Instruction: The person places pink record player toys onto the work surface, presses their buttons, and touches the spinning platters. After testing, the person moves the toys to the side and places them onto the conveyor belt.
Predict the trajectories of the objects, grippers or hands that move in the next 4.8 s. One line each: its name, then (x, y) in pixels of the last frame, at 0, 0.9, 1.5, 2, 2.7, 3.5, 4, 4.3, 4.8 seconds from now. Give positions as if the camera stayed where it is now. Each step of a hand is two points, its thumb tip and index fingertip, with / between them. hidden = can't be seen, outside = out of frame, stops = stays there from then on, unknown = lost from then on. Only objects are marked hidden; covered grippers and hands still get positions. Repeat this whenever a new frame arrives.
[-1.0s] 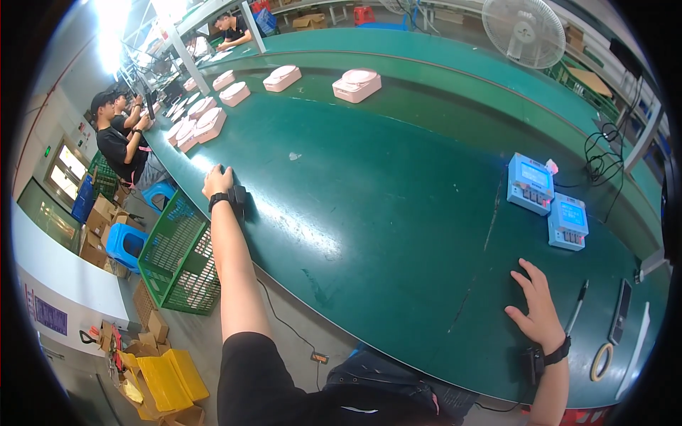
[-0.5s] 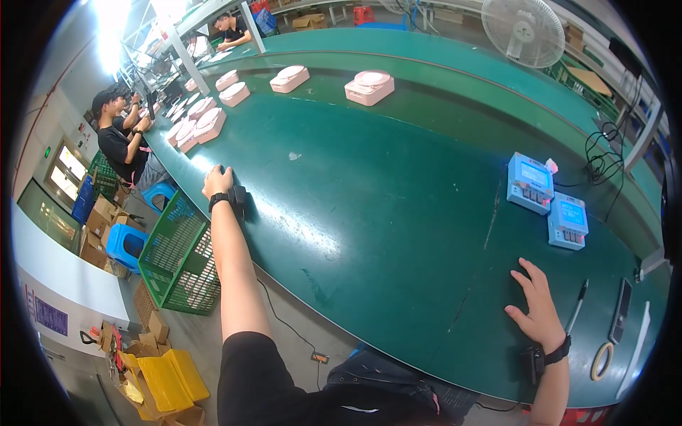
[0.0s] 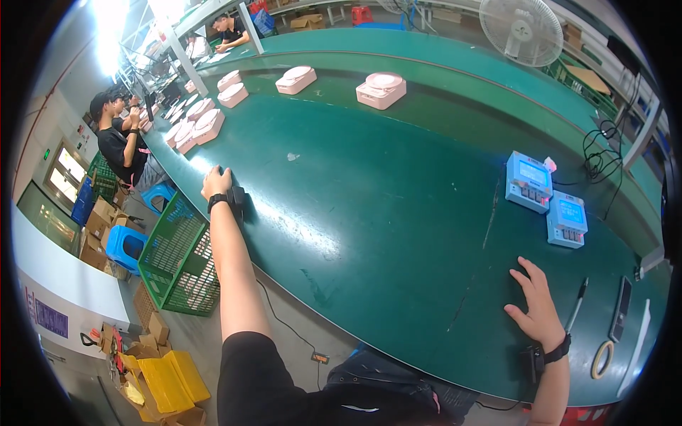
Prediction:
pink record player toy: (380, 91) (380, 91) (380, 91) (380, 91) (540, 135) (594, 265) (553, 283) (540, 282) (526, 286)
pink record player toy: (296, 80) (296, 80) (296, 80) (296, 80) (296, 80) (296, 80) (296, 80) (296, 80) (426, 99)
left hand: (228, 169)/(217, 166) (227, 169)/(216, 166) (228, 170)/(219, 169) (371, 115)/(350, 105) (462, 121)/(437, 102) (479, 256)/(484, 196) (427, 136)/(418, 122) (393, 104)/(371, 87) (409, 107)/(381, 79)

